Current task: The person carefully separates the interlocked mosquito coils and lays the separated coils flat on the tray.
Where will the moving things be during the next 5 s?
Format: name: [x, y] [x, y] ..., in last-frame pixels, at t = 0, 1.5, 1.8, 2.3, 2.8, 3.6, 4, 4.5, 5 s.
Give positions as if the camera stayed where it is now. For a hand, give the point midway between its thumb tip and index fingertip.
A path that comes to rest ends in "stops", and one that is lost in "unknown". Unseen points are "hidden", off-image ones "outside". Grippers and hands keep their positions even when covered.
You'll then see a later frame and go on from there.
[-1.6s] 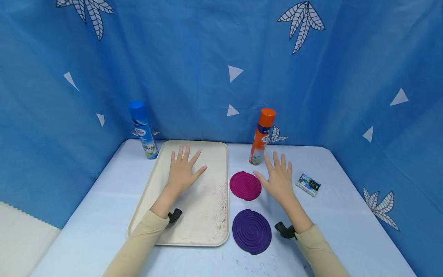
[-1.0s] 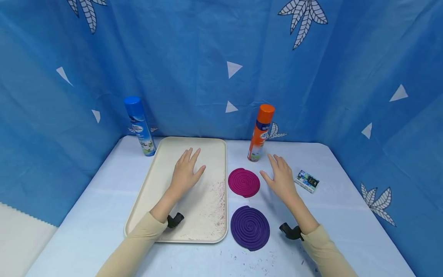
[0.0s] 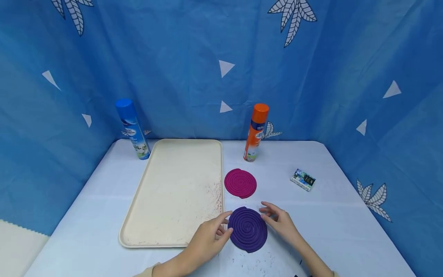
purple mosquito coil: [247, 229] [239, 184] [231, 161] [229, 160] [229, 161] [228, 160] [226, 160] [226, 155] [220, 158]
purple mosquito coil: [247, 229] [239, 184] [231, 161] [229, 160] [231, 160] [232, 160] stops
left hand: [232, 223] [221, 176] [212, 155] [218, 161] [225, 163] [227, 164] [221, 162] [212, 157] [206, 154]
right hand: [262, 210] [254, 176] [248, 157] [242, 156] [238, 157] [236, 159] [236, 160] [243, 158] [247, 155]

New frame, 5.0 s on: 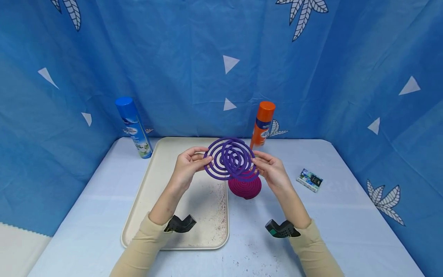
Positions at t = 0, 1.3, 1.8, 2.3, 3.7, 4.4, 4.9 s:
purple mosquito coil: [224, 158] [222, 163] [230, 156] [226, 159] [218, 152] [212, 151] [185, 148]
purple mosquito coil: [240, 160] [240, 166] [244, 162] [239, 165] [246, 162] [250, 165] [246, 164]
left hand: [209, 155] [206, 151] [210, 152] [208, 152] [200, 148] [193, 144] [170, 147]
right hand: [253, 155] [254, 157] [256, 155] [253, 156] [260, 154] stops

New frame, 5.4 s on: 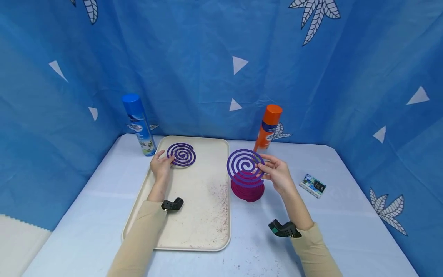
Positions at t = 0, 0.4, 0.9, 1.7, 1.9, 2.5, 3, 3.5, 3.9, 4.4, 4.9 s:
purple mosquito coil: [246, 168] [235, 166] [216, 159] [208, 158] stops
magenta mosquito coil: [247, 186] [247, 186] [247, 186] [247, 186] [247, 186] [247, 186] [249, 187] [252, 188] [247, 170] [239, 164] [241, 167]
magenta mosquito coil: [247, 186] [247, 186] [247, 186] [247, 186] [247, 186] [247, 186] [249, 187] [252, 188] [247, 170] [239, 164] [241, 167]
left hand: [166, 153] [161, 153] [164, 151] [168, 148] [169, 148] [216, 164] [242, 186] [240, 185] [229, 165] [219, 159] [224, 164]
right hand: [260, 159] [249, 159] [228, 154] [219, 152] [223, 153] [252, 168] [262, 178] [264, 178] [264, 163] [254, 162] [251, 164]

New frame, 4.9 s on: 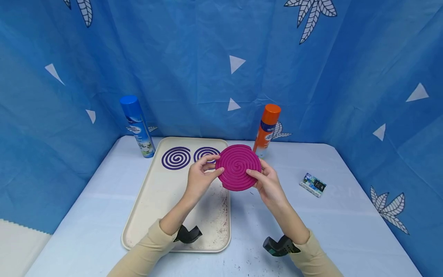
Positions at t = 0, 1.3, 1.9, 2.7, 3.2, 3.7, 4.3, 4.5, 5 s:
magenta mosquito coil: [238, 167] [236, 164] [237, 169] [235, 175] [237, 178] [235, 184] [231, 190] [230, 187] [240, 175]
magenta mosquito coil: [238, 167] [239, 163] [240, 168] [236, 176] [237, 179] [241, 180] [240, 186] [242, 185] [253, 171]
left hand: [221, 164] [231, 167] [233, 170] [231, 169] [235, 171] [232, 171] [229, 172] [227, 170] [231, 171]
right hand: [249, 164] [241, 165] [243, 166] [239, 166] [237, 168] [238, 172] [237, 175] [241, 172] [252, 159]

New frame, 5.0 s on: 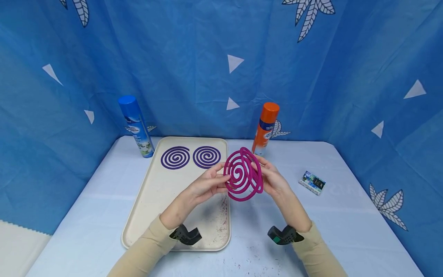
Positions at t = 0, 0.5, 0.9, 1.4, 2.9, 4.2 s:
magenta mosquito coil: [239, 174] [230, 167] [228, 163] [228, 164] [231, 173] [182, 180]
magenta mosquito coil: [252, 170] [242, 164] [245, 161] [243, 162] [208, 199] [208, 199]
left hand: [230, 170] [222, 164] [218, 160] [218, 161] [218, 165] [171, 173]
right hand: [251, 158] [246, 165] [251, 160] [251, 160] [250, 158] [236, 172]

